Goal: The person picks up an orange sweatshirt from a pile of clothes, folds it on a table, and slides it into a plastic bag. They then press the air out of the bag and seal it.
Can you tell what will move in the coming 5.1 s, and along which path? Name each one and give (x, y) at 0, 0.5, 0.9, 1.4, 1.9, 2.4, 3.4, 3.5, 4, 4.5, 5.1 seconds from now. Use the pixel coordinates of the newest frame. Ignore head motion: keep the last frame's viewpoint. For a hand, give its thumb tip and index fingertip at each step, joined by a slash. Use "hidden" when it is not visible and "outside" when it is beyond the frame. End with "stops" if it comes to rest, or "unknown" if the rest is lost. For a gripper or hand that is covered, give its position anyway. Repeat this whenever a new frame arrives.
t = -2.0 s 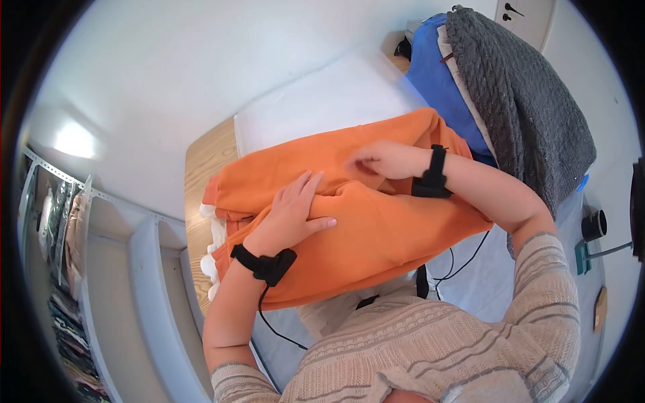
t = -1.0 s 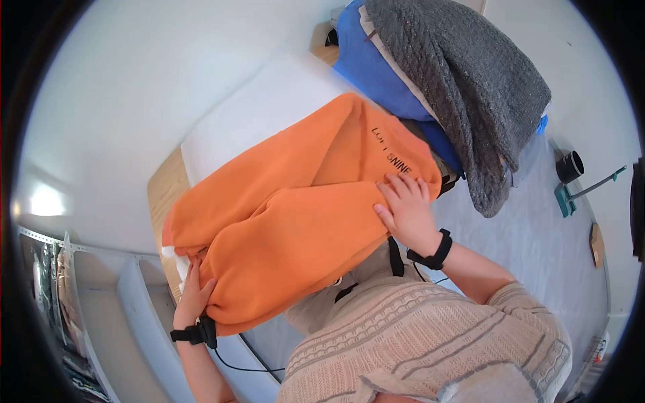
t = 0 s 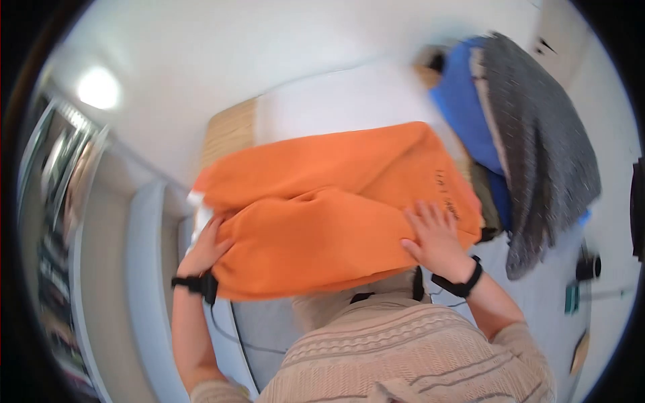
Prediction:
orange sweatshirt: (333, 210) (306, 213) (306, 206) (300, 208) (296, 213) (317, 212) (415, 195) (416, 197) (413, 194) (411, 194) (409, 189)
left hand: (231, 241)/(224, 217) (208, 238)/(195, 216) (210, 235)/(208, 231) (214, 236)/(198, 221) (192, 214)/(202, 224) (207, 203)/(213, 206) (528, 115)/(506, 122) (471, 166)/(449, 142) (413, 255)/(420, 215) (417, 263)/(437, 232) (417, 261)/(437, 233)
right hand: (404, 248)/(401, 212) (318, 278)/(304, 243) (251, 251)/(245, 214) (218, 201)/(218, 192) (239, 253)/(221, 225) (272, 248)/(267, 212) (413, 187)/(394, 169) (420, 184)/(403, 166) (476, 223)/(467, 211) (412, 135)/(412, 117) (405, 133)/(398, 106)

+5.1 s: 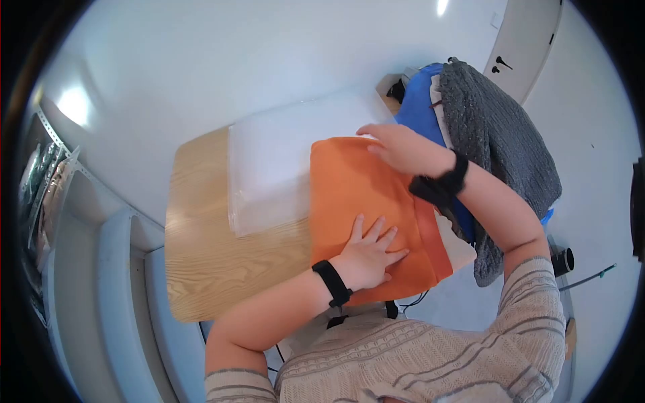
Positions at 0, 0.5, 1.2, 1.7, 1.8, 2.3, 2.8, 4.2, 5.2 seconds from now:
clear plastic bag: (292, 151) (292, 151) (292, 151) (292, 151) (296, 148) (296, 146) (223, 183) (235, 215) (235, 215)
left hand: (388, 279)/(405, 251) (323, 263)/(355, 247) (338, 279)/(353, 256) (277, 227)/(284, 208) (274, 219)/(279, 210) (244, 141)/(250, 130) (159, 256)/(159, 248) (354, 272)/(361, 257) (359, 244)/(358, 226)
right hand: (369, 161)/(363, 136) (422, 248)/(410, 207) (405, 272)/(405, 248) (403, 274)/(405, 256) (402, 274)/(406, 255) (405, 275)/(403, 257) (405, 274)/(403, 257) (397, 296)/(416, 270) (435, 229)/(427, 214)

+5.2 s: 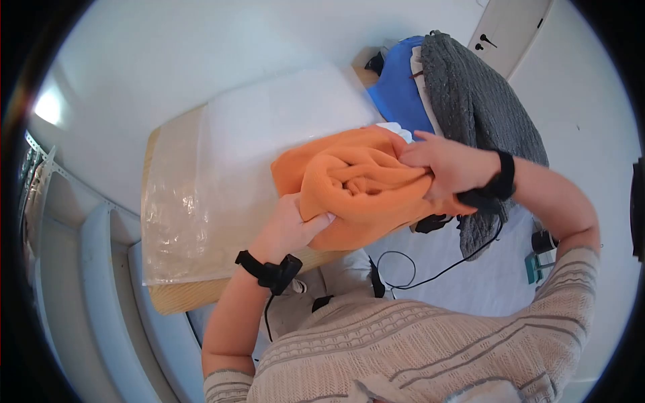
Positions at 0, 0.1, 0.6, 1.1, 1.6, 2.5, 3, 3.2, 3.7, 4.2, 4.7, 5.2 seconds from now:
orange sweatshirt: (358, 186) (357, 182) (348, 176) (348, 175) (354, 179) (373, 209) (369, 205) (433, 107) hidden hidden hidden hidden
left hand: (335, 216)/(333, 197) (330, 204)/(330, 195) (336, 194)/(336, 188) (336, 198)/(336, 189) (347, 219)/(342, 198) (334, 199)/(347, 180) (253, 231)/(249, 202) (193, 285)/(187, 266) (199, 272)/(197, 272) (186, 284)/(184, 282) (234, 288)/(226, 272) (273, 270)/(281, 253)
right hand: (418, 198)/(408, 181) (408, 175)/(389, 157) (357, 156)/(310, 145) (361, 158)/(332, 158) (371, 165)/(348, 155) (398, 204)/(392, 196) (404, 193)/(394, 176) (439, 151)/(440, 120) unknown

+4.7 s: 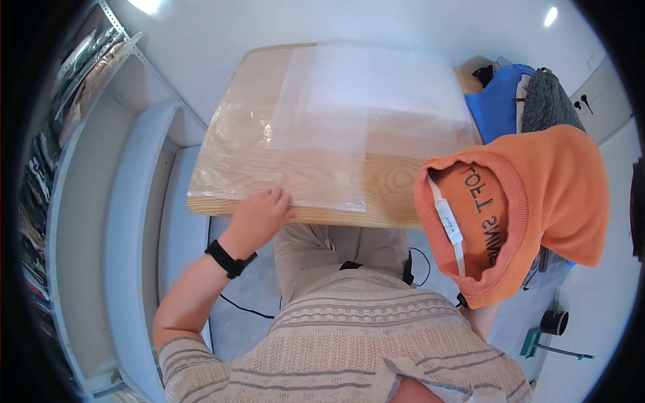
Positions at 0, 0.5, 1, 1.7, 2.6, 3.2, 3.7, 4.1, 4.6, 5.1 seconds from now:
orange sweatshirt: hidden hidden hidden hidden (391, 185) (389, 170) (369, 96) (415, 90) (424, 99) (384, 79)
clear plastic bag: (284, 129) (302, 131) (301, 125) (310, 114) (300, 100) (303, 82) (355, 78) (414, 57) (425, 67) (377, 108)
left hand: (285, 216)/(285, 198) (333, 214)/(349, 202) (312, 202)/(327, 185) (267, 193)/(290, 170) (284, 136)/(303, 85) (303, 126)/(344, 84) (443, 199)/(501, 172) (372, 166)/(376, 95) (327, 152)/(324, 140) (328, 228)/(323, 222)

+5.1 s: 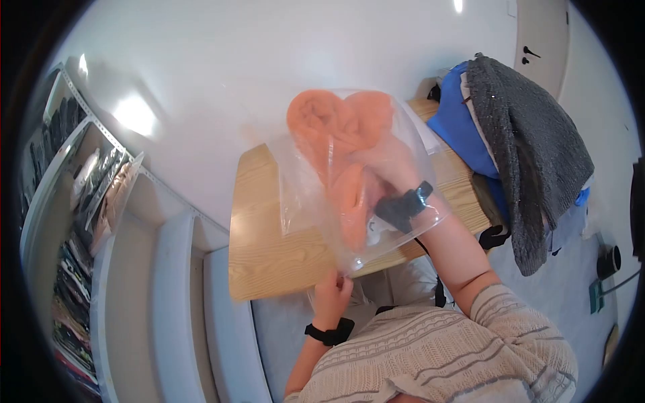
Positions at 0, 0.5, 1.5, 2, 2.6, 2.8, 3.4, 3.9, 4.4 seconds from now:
orange sweatshirt: (343, 151) (296, 181) (298, 194) (302, 203) (301, 202) (294, 197) (278, 179) stops
clear plastic bag: (355, 171) (306, 190) (305, 204) (311, 214) (308, 214) (302, 208) (295, 202) (301, 206) (299, 207)
left hand: (348, 279)/(342, 275) (332, 281)/(306, 267) (308, 296)/(304, 283) (354, 298)/(355, 288) (363, 278)/(357, 258) (361, 279)/(358, 263) (359, 278)/(358, 256) (341, 282)/(337, 264) (349, 282)/(340, 268)
right hand: (355, 157)/(367, 132) (305, 175)/(329, 129) (334, 201)/(334, 178) (339, 239)/(342, 242) (340, 209)/(331, 222) (323, 196)/(310, 207) (305, 199)/(298, 185) (310, 192)/(306, 184) (282, 202)/(281, 199)

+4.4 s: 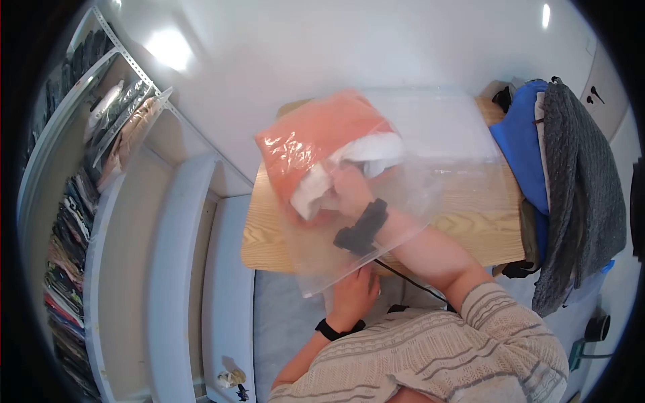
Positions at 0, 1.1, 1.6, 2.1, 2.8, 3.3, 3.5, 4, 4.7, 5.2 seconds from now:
orange sweatshirt: (324, 149) (325, 157) (334, 155) (332, 162) stops
clear plastic bag: (345, 186) (344, 197) (348, 191) (345, 197) (344, 193) (343, 192) (343, 192) (343, 192) (342, 196) (348, 200)
left hand: (375, 280)/(370, 263) (345, 316)/(344, 309) (295, 274)/(300, 284) (256, 276)/(254, 277) (441, 247)/(447, 232) (269, 296)/(267, 297) (256, 294)/(265, 304) (271, 294)/(278, 305) (260, 293)/(265, 308) (265, 255)/(268, 230)
right hand: (323, 173)/(322, 169) (413, 274)/(401, 264) (441, 192)/(445, 178) (445, 247)/(442, 232) (449, 235)/(446, 230) (464, 227)/(465, 221) (420, 245)/(418, 238) (284, 304)/(276, 300) (411, 252)/(406, 243) (418, 187)/(415, 194)

